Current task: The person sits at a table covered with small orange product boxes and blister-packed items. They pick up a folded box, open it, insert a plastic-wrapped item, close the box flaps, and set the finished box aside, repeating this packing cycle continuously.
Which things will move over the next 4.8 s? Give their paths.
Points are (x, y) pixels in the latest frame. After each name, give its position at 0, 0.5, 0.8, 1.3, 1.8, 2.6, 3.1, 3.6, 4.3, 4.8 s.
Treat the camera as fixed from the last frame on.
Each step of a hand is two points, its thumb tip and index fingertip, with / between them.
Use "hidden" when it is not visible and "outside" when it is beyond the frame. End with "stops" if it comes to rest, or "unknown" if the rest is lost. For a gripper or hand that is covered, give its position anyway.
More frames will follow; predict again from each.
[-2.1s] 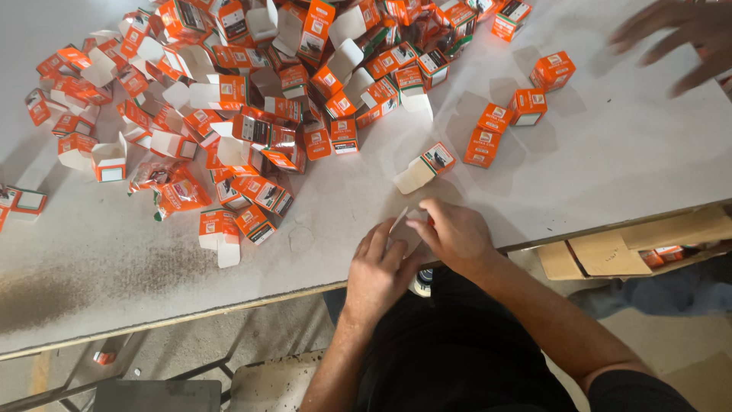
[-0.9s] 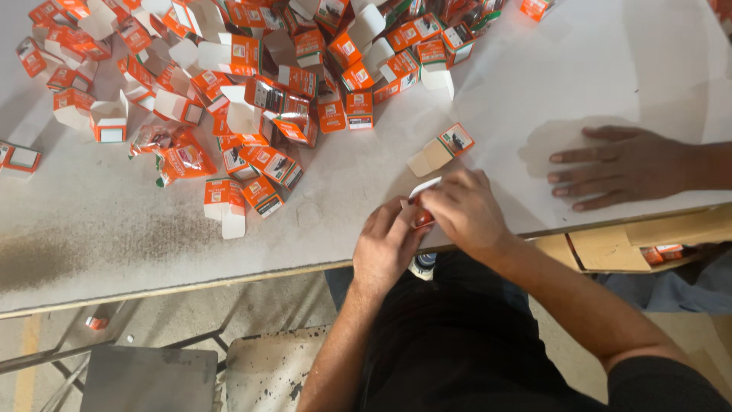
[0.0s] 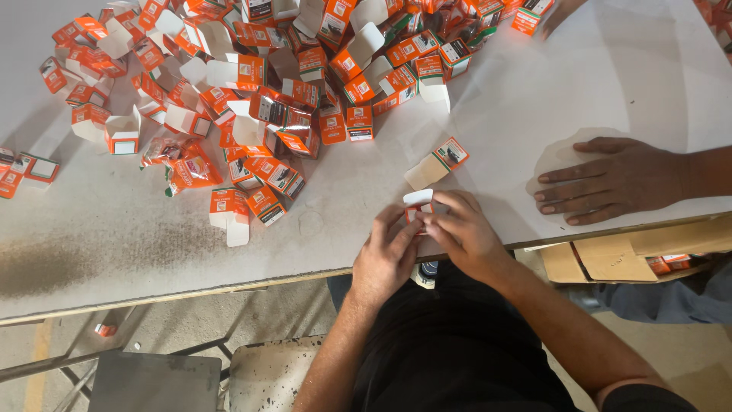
orange product box: (419, 211) (421, 227) (418, 221) (512, 139) (621, 43) (621, 43) (621, 43) (621, 43) hidden hidden
orange product box: (439, 162) (439, 162) (439, 162) (439, 162) (415, 212) (415, 222) (419, 234) (416, 217) (405, 206) (411, 210)
plastic-wrapped item: hidden hidden hidden hidden (463, 73) (430, 251) (443, 248) (446, 222) (427, 222) (414, 222)
left hand: (417, 240)/(418, 220) (421, 245)/(402, 223) (417, 246)/(417, 229) (428, 192)/(457, 173) (406, 214)/(415, 194) (395, 234)/(392, 213) (398, 237)/(384, 230) (421, 240)/(402, 221) (420, 233)/(399, 199) (425, 232)/(406, 202)
right hand: (429, 232)/(422, 217) (425, 239)/(419, 220) (427, 245)/(421, 229) (505, 87)/(498, 65) (448, 72)/(454, 52) (410, 258)/(413, 225) (432, 233)/(428, 219) (426, 229)/(444, 203) (409, 214)/(418, 205) (420, 218)/(426, 211)

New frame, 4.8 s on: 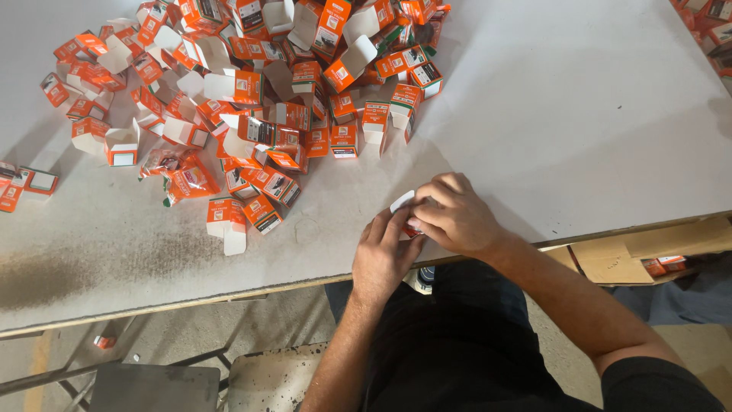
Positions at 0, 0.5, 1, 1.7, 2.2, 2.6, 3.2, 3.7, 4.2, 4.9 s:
orange product box: (406, 216) (413, 221) (404, 206) (411, 230) (412, 226) (502, 79) (547, 9) (547, 9) hidden hidden
plastic-wrapped item: hidden hidden hidden hidden hidden hidden hidden (468, 18) (491, 227) (444, 217)
pile of orange boxes: (252, 94) (252, 94) (252, 94) (252, 94) (252, 94) (252, 94) (295, 73) (297, 92) (278, 91) (278, 91)
left hand: (422, 238)/(402, 208) (423, 242)/(405, 218) (410, 237)/(413, 219) (411, 239)/(394, 223) (413, 243)/(411, 229) (188, 173)/(133, 161) (277, 67)/(259, 53) (237, 72)/(213, 56) (419, 255)/(422, 226) (397, 234)/(404, 213)
right hand: (416, 224)/(422, 217) (424, 217)/(432, 192) (414, 214)/(416, 198) (419, 238)/(411, 219) (420, 252)/(416, 235) (439, 125)/(427, 111) (381, 73)/(371, 67) outside (474, 221)/(477, 228) (421, 221)/(416, 192)

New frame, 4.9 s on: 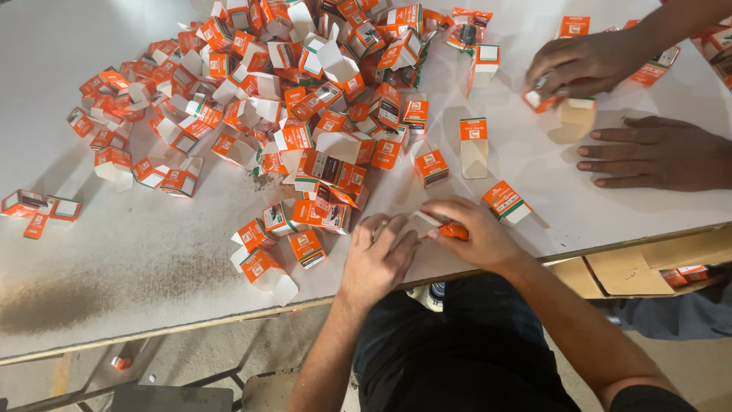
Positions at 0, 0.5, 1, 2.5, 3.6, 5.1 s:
orange product box: (421, 224) (417, 231) (424, 225) (422, 224) (417, 234) (663, 84)
plastic-wrapped item: (453, 231) (451, 234) (466, 208) (425, 232) hidden hidden
left hand: (406, 250)/(412, 229) (422, 263)/(411, 244) (424, 250)/(413, 216) (422, 253)/(423, 238) (427, 256)/(411, 232) (442, 176)/(453, 145)
right hand: (430, 236)/(423, 207) (435, 230)/(445, 231) (462, 210)/(463, 182) (444, 222)/(439, 204) (427, 246)/(422, 232) (520, 122)/(535, 80)

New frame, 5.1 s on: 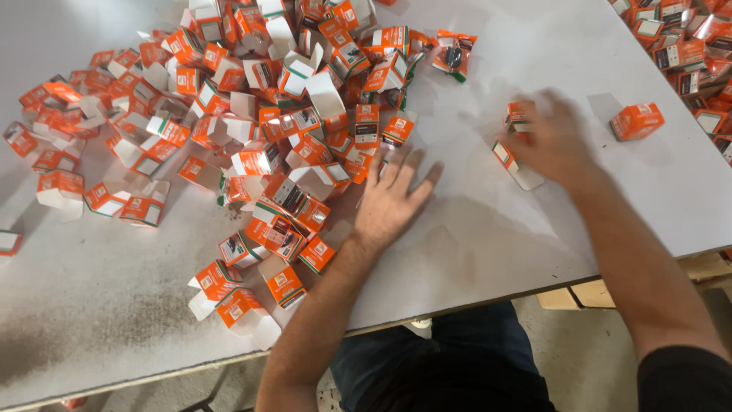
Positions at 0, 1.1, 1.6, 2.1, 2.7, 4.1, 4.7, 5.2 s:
orange product box: (389, 160) (421, 197) (415, 266) (414, 269) (412, 263) (415, 265) (418, 266) (420, 274)
plastic-wrapped item: (453, 53) (480, 167) (428, 246) (430, 236) (445, 236) (419, 269) hidden hidden
left hand: (427, 195)/(439, 165) (419, 215)/(412, 183) (416, 287)/(395, 256) (416, 274)/(392, 262) (414, 273)/(396, 238) (426, 284)/(407, 252) (421, 286)/(413, 272) (419, 286)/(399, 271)
right hand: (501, 140)/(515, 100) (486, 171)/(473, 159) (414, 254)/(419, 244) (421, 246)/(415, 235) (435, 255)/(442, 220) (427, 275)/(426, 262) (430, 285)/(423, 267) (427, 281)/(418, 263)

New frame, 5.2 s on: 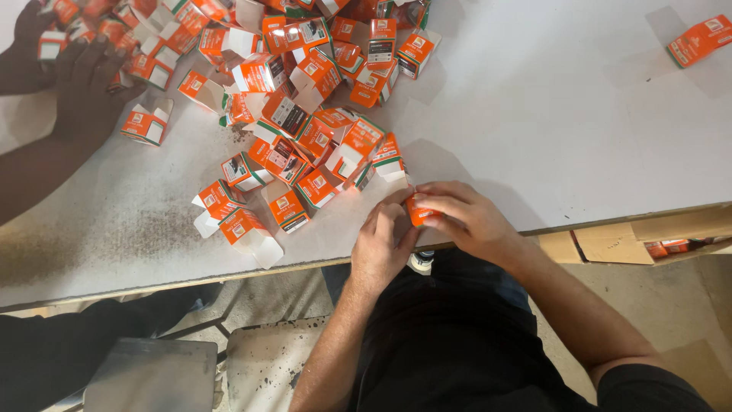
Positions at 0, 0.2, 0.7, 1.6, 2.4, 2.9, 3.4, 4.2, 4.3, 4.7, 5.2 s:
orange product box: (422, 209) (421, 206) (505, 152) (608, 19) stops
orange product box: (355, 147) (355, 147) (319, 253) hidden (419, 168) (428, 197) (420, 207) (416, 189) (422, 192) (425, 190) (431, 191)
plastic-wrapped item: hidden hidden hidden (436, 63) (519, 165) (462, 194) (447, 191) (421, 184) (424, 198) (427, 201) (426, 204)
left hand: (421, 228)/(402, 211) (424, 228)/(409, 207) (357, 254)/(316, 235) (454, 253)/(462, 224) (422, 189)/(409, 144) (423, 218)/(422, 178) (419, 239)/(414, 215) (419, 219)/(409, 172) (422, 220)/(417, 178) (431, 217)/(425, 183) (424, 221)/(422, 196)
right hand: (429, 223)/(422, 204) (427, 219)/(421, 204) (493, 175)/(494, 154) (441, 79)/(442, 37) (494, 160)/(504, 165) (438, 188)/(436, 177) (432, 190)/(439, 186) (442, 215)/(421, 195) (433, 214)/(430, 194) (435, 194)/(431, 181) (429, 198)/(436, 192)

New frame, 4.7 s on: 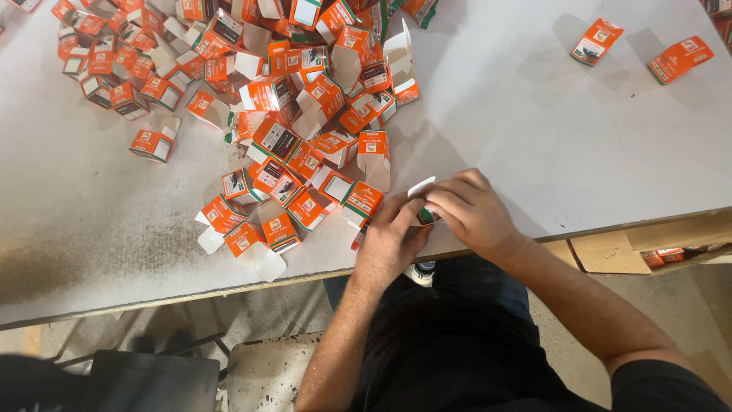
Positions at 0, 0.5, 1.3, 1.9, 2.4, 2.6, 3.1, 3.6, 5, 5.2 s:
orange product box: (423, 204) (429, 205) (430, 204) (433, 211) (431, 211) (429, 212) (425, 212) (561, 44) stops
orange product box: (360, 207) (360, 207) (360, 207) (360, 207) (360, 207) (360, 207) (360, 207) (360, 247) (425, 214) (427, 224)
plastic-wrapped item: (420, 10) (420, 10) (420, 10) (420, 10) hidden hidden hidden outside hidden (451, 227)
left hand: (429, 231)/(423, 198) (422, 235)/(421, 211) (427, 230)/(426, 209) (429, 231)/(420, 202) (430, 233)/(415, 200) (430, 233)/(415, 203) (428, 231)/(424, 205) (353, 267)/(357, 230) (423, 240)/(405, 207) (413, 242)/(405, 218)
right hand: (433, 209)/(429, 197) (427, 212)/(434, 206) (441, 216)/(434, 200) (445, 222)/(428, 204) (439, 225)/(432, 208) (437, 224)/(433, 209) (445, 225)/(429, 209) (423, 31)/(421, 6) (419, 219)/(430, 215) (433, 210)/(436, 201)

